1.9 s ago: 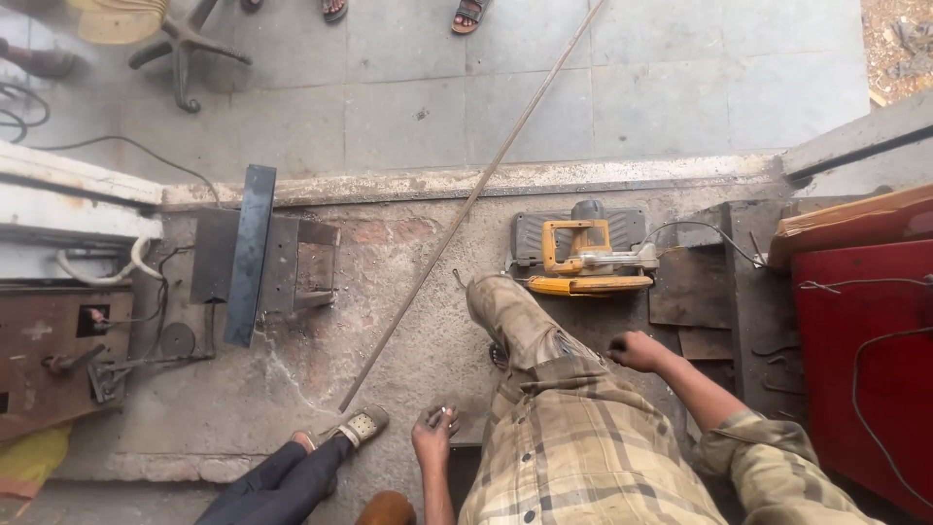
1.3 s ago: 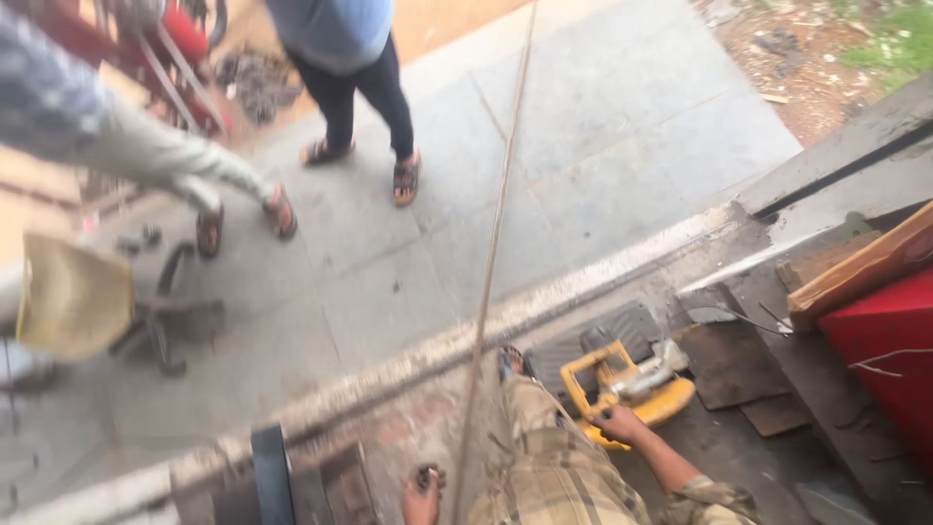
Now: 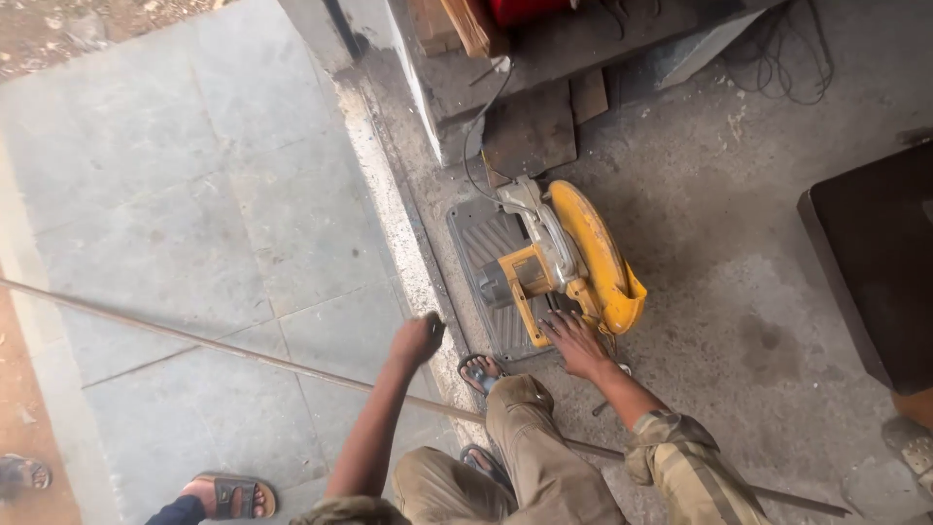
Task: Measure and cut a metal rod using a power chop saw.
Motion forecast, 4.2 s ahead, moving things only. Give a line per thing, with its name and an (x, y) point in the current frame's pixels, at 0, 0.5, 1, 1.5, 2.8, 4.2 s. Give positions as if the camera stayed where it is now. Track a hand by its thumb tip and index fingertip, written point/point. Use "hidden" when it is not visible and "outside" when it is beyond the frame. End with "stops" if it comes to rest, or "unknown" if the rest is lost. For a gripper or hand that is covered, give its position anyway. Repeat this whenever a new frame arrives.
yellow chop saw: (542, 270) (530, 220) (520, 225) (514, 227) hidden (486, 223)
long rusty metal rod: (415, 401) (415, 401) (415, 401) (415, 401) (415, 401) (397, 350)
left hand: (444, 327)/(436, 328) (470, 148)/(484, 136) (481, 145)/(490, 140) (481, 145)/(483, 142) (436, 264)/(435, 259) (366, 311)/(365, 306)
right hand: (570, 356)/(546, 320) (529, 288)/(517, 275) (516, 294)/(509, 288) (509, 296)/(504, 289) unknown

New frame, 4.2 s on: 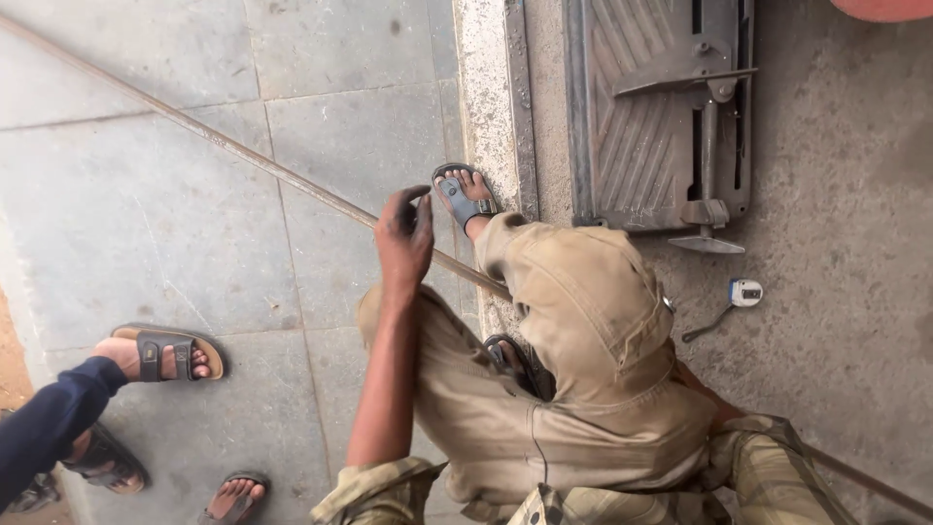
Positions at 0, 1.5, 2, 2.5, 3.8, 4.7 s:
long rusty metal rod: (452, 265) (666, 358) (774, 290) (777, 254) (446, 152) (693, 169)
left hand: (428, 194)/(428, 184) (249, 184)/(248, 174) unknown
right hand: (624, 362)/(621, 340) (713, 341)/(721, 315) (685, 271)/(691, 237) (600, 223)/(593, 194) (602, 209)/(592, 181) (615, 153)/(612, 160)

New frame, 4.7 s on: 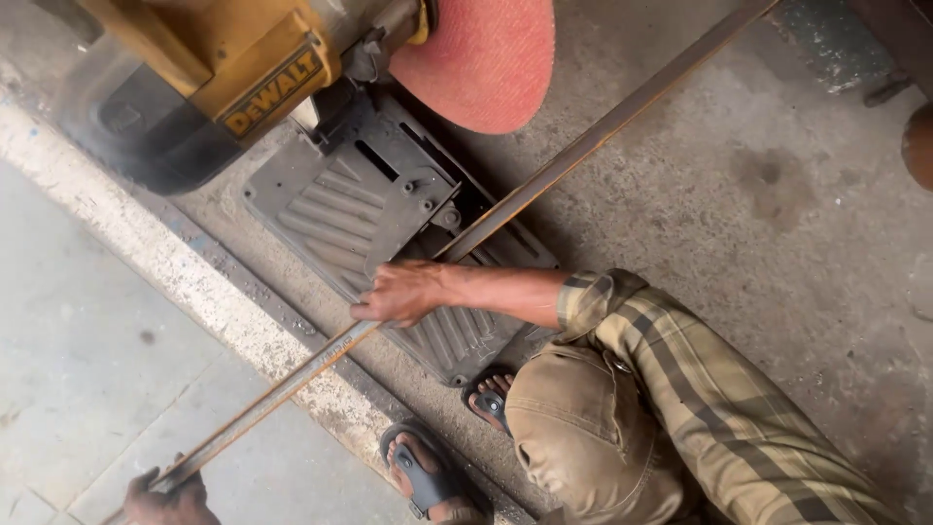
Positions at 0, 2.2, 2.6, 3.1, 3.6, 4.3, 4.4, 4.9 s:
long rusty metal rod: (459, 248) (226, 433) (195, 430) (234, 398) (328, 339) (317, 316) (319, 312) (318, 304)
left hand: (165, 463)/(166, 464) (275, 378)/(291, 380) (278, 346)/(269, 352) (306, 352)/(293, 349) (330, 376)/(301, 357) (335, 332)/(320, 322) (331, 327)/(314, 322) (329, 322)/(310, 323)

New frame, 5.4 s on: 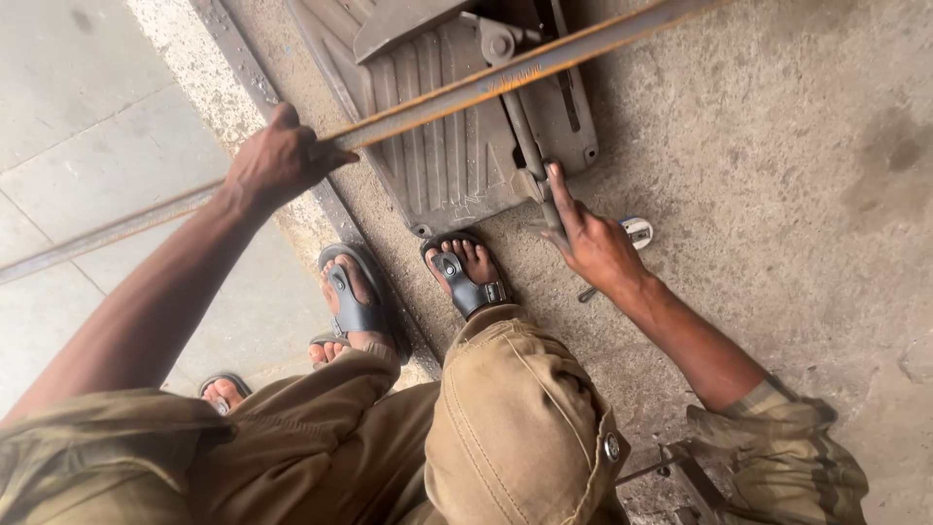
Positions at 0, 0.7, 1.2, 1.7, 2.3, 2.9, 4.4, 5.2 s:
long rusty metal rod: (357, 136) (363, 126) (327, 98) (355, 101) (357, 96) (375, 81) (312, 160) (312, 160)
white and blue tape measure: (636, 233) (636, 233) (636, 233) (636, 233) (636, 233) (636, 233) (655, 193) (516, 164)
left hand: (350, 164)/(334, 150) (334, 177)/(314, 161) (314, 142)/(280, 117) (295, 126)/(276, 124) (307, 118)/(302, 111) (281, 133)/(274, 124) (492, 167)/(504, 123) (535, 188)/(532, 148)
right hand: (543, 228)/(561, 168) (529, 182)/(569, 104) (523, 65)/(550, 24) outside/(554, 17) outside (585, 16)/(603, 9) (657, 189)/(663, 165) (560, 174)/(554, 159)

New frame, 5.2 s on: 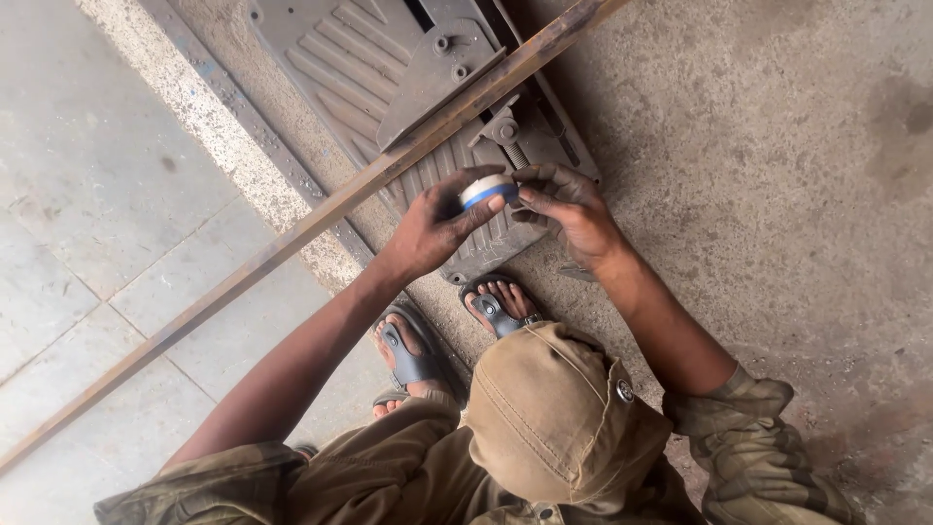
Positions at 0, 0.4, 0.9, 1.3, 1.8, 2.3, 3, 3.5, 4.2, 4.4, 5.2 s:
white and blue tape measure: (490, 193) (462, 227) (374, 198) (376, 177) (363, 167) (418, 125) (420, 122) (413, 131) (405, 147) (403, 146) (394, 156)
left hand: (500, 208)/(497, 176) (471, 251)/(479, 213) (387, 199)/(380, 200) (388, 169)/(374, 186) (378, 162)/(366, 174) (436, 113)/(417, 132) (432, 116)/(418, 129) (428, 122)/(418, 132) (421, 137)/(410, 146) (419, 138)/(410, 147) (408, 146)/(398, 149)
right hand: (529, 193)/(522, 181) (576, 166)/(573, 158) (777, 25)/(718, 3) outside unknown

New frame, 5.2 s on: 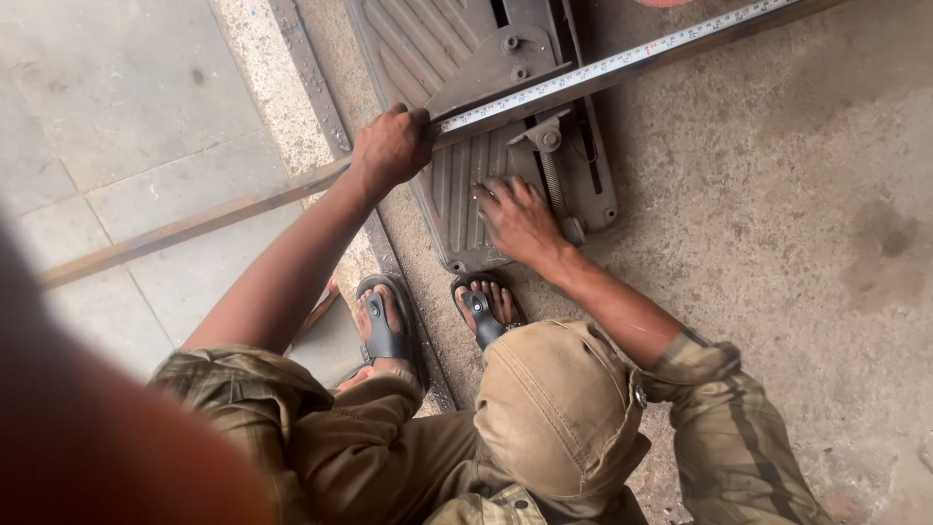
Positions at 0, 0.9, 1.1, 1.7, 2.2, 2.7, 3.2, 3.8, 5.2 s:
white and blue tape measure: (423, 131) hidden hidden hidden hidden (363, 154) stops
small white chalk stick: hidden (467, 212) (466, 211) (467, 206) (472, 196) (488, 199) (505, 162) (649, 58) (627, 117)
left hand: (438, 127)/(425, 129) (414, 129)/(407, 135) (402, 132)/(401, 139) (407, 126)/(404, 123) (376, 143)/(370, 151) (380, 147)/(360, 154) (380, 146)/(358, 153) (375, 151)/(365, 144) (370, 153)/(362, 148)
right hand: (482, 217)/(478, 189) (483, 214)/(468, 207) (484, 222)/(470, 208) (487, 220)/(471, 208) (491, 214)/(473, 198) (489, 198)/(477, 185) (508, 170)/(509, 163) (645, 65)/(649, 64) (628, 126)/(635, 122)

